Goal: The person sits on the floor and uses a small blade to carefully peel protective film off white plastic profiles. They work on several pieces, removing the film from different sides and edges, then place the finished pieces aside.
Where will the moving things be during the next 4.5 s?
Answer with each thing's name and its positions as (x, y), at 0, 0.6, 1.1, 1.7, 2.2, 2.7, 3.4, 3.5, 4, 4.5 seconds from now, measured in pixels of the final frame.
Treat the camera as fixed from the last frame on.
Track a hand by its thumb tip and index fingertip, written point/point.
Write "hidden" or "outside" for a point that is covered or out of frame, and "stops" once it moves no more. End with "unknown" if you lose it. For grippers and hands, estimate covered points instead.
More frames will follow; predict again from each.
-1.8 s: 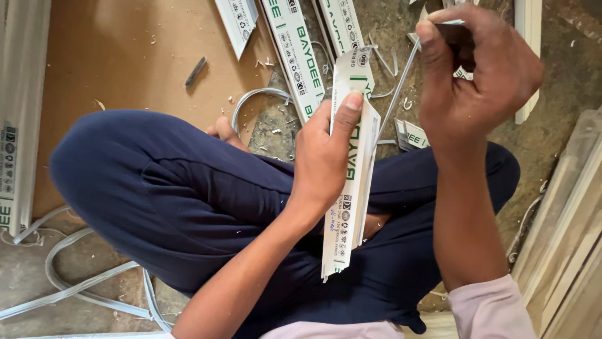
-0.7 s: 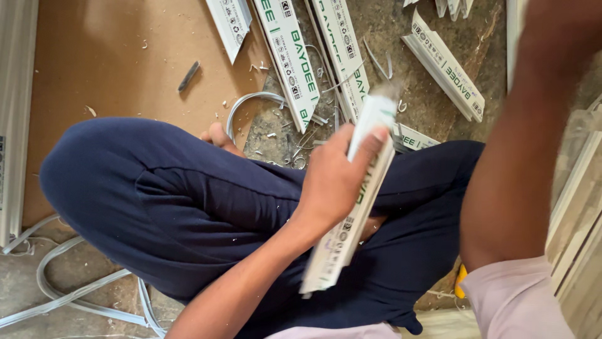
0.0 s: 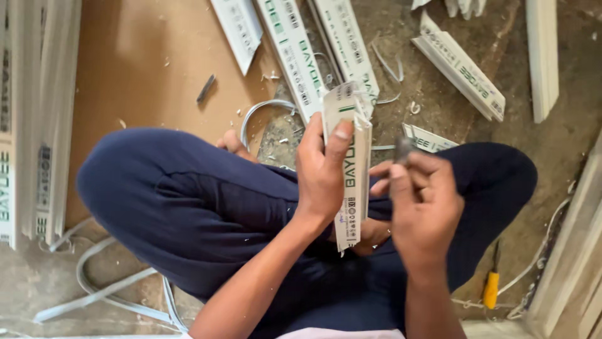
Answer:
short white BAYDEE plastic profile with blue handwriting: (350, 171) (349, 177) (349, 177) (346, 175) (333, 166) (319, 159) (334, 171) (335, 176) (335, 169) (338, 173)
small dark metal blade: (404, 151) (372, 145) (368, 158) (366, 161) (363, 184) (360, 162) (359, 143) (358, 133) (360, 130) hidden
left hand: (344, 122)/(349, 116) (348, 139)/(346, 129) (344, 147)/(345, 133) (339, 143)/(341, 131) (310, 138)/(318, 113) (277, 110)/(311, 103) (316, 115)/(328, 112) (317, 113)/(327, 112) (324, 109)/(327, 113) (332, 110)/(328, 122)
right hand: (395, 167)/(401, 156) (369, 157)/(382, 160) (365, 169)/(376, 171) (361, 178)/(372, 180) (362, 192)/(370, 192) (364, 174)/(370, 168) (360, 151)/(369, 152) (358, 142)/(366, 141) (363, 146)/(365, 118) (350, 113)/(354, 100)

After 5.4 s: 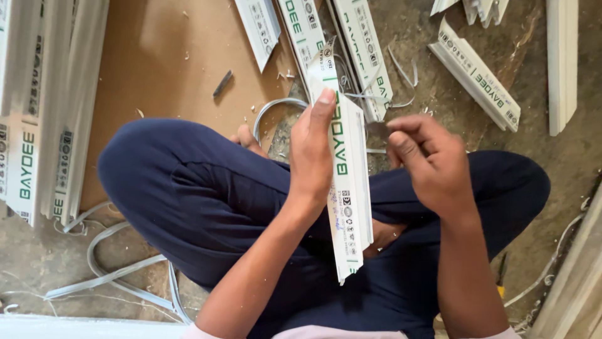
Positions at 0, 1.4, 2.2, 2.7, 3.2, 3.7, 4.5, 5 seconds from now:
short white BAYDEE plastic profile with blue handwriting: (346, 174) (335, 160) (334, 159) (336, 166) (337, 166) (332, 167) stops
small dark metal blade: hidden (379, 230) (376, 219) (364, 234) (356, 231) (348, 230) (347, 227) (350, 241)
left hand: (323, 95)/(347, 117) (304, 86)/(328, 112) (306, 87)/(325, 114) (313, 87)/(320, 123) (321, 91)/(317, 125) (330, 95)/(319, 129) (333, 95)/(318, 133) (327, 99)/(320, 135)
right hand: (394, 133)/(392, 121) (386, 231)/(388, 225) (382, 223)/(389, 215) (370, 238)/(371, 236) (362, 230)/(361, 230) (356, 227)/(355, 226) (355, 223)/(350, 220) (359, 236)/(354, 237)

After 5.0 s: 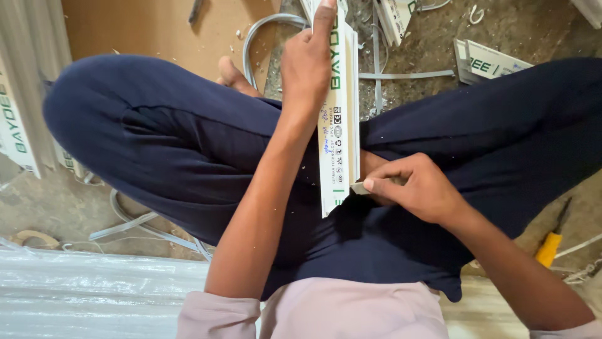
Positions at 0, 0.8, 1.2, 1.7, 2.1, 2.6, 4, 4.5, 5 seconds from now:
short white BAYDEE plastic profile with blue handwriting: (340, 104) (339, 109) (340, 107) (343, 110) (345, 113) (345, 115) (351, 91) (348, 86) (341, 74)
small dark metal blade: (361, 187) (355, 167) (356, 164) (367, 165) (361, 176) (358, 191) (394, 136) (381, 119) (378, 116)
left hand: (324, 5)/(325, 59) (340, 8)/(324, 68) (339, 8)/(329, 65) (342, 16)/(333, 72) (347, 18)/(339, 72) (346, 20)/(340, 72) outside/(332, 51) outside/(329, 40) outside/(318, 22)
right hand: (371, 182)/(368, 183) (366, 163)/(360, 162) (365, 161)/(360, 158) (377, 164)/(373, 163) (371, 173)/(367, 173) (368, 188)/(364, 189) (407, 145)/(405, 135) (389, 128)/(391, 114) (389, 125)/(389, 114)

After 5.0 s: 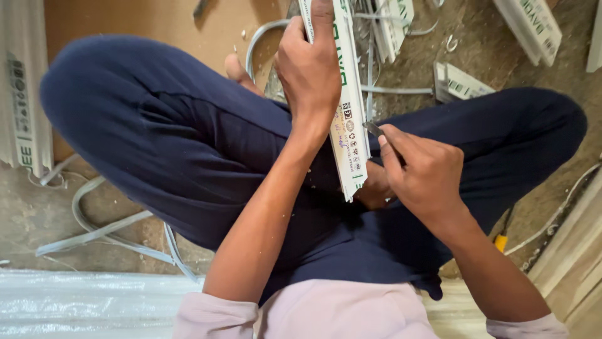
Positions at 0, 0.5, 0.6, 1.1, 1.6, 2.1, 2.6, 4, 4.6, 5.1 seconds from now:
short white BAYDEE plastic profile with blue handwriting: (345, 89) (351, 12) outside outside (340, 9) (342, 14) (344, 15) outside stops
small dark metal blade: (374, 130) (385, 86) (385, 89) (397, 59) (382, 72) (382, 82) (384, 94) (391, 71) stops
left hand: outside/(323, 41) outside outside outside outside outside outside outside outside outside
right hand: (384, 138)/(385, 128) (396, 101)/(402, 85) (395, 104)/(400, 88) (410, 74)/(416, 57) (394, 86)/(400, 68) (390, 100)/(396, 83) (393, 113)/(398, 93) (399, 85)/(404, 70) stops

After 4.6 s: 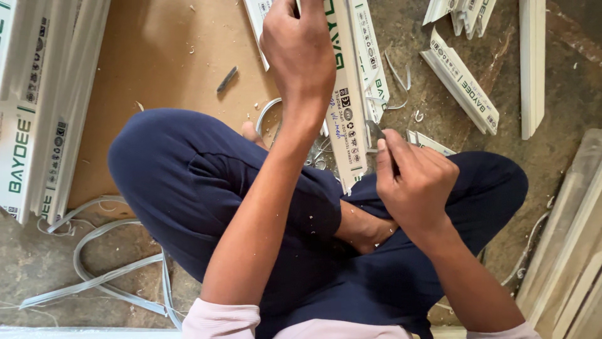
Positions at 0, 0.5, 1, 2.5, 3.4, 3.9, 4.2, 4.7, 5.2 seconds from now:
short white BAYDEE plastic profile with blue handwriting: (343, 85) (344, 82) (337, 76) (388, 113) (391, 133) (389, 138) (389, 142) (386, 147) (368, 108)
small dark metal blade: (375, 131) (373, 132) (370, 137) (443, 71) hidden hidden hidden hidden (436, 111)
left hand: outside/(305, 19) outside/(302, 18) outside/(294, 14) (400, 28)/(378, 76) (432, 55)/(403, 89) (433, 66)/(399, 100) (427, 69)/(406, 106) (429, 68)/(402, 99) (361, 8)/(372, 59)
right hand: (382, 141)/(385, 130) (380, 143)/(384, 132) (378, 148)/(381, 135) (455, 84)/(455, 79) (426, 117)/(422, 125) (439, 100)/(434, 106) (478, 103)/(470, 102) (424, 122)/(421, 130) (456, 112)/(433, 113)

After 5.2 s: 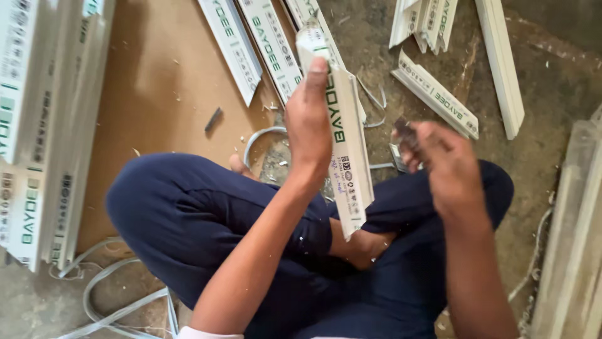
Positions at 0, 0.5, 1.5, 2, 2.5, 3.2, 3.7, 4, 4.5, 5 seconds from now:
short white BAYDEE plastic profile with blue handwriting: (340, 137) (338, 134) (335, 133) (334, 131) (320, 125) (309, 122) (303, 121) (277, 105) (255, 112) (261, 117)
small dark metal blade: (404, 130) (375, 142) (372, 169) (369, 156) (361, 163) hidden hidden hidden (394, 160) (380, 165)
left hand: (317, 62)/(339, 96) (293, 66)/(324, 65) (305, 106)/(315, 87) (304, 98)/(318, 91) (284, 96)/(302, 89) (267, 95)/(287, 96) (253, 95)/(282, 88) (248, 87)/(178, 57) (160, 74)/(186, 36) (170, 72)/(198, 35)
right hand: (421, 129)/(403, 132) (388, 148)/(374, 144) (364, 164)/(370, 161) (368, 159)/(373, 143) (363, 177)/(363, 150) (360, 184)/(359, 154) (362, 188)/(362, 159) (363, 190)/(364, 178) (397, 170)/(404, 165) (368, 165)/(374, 161)

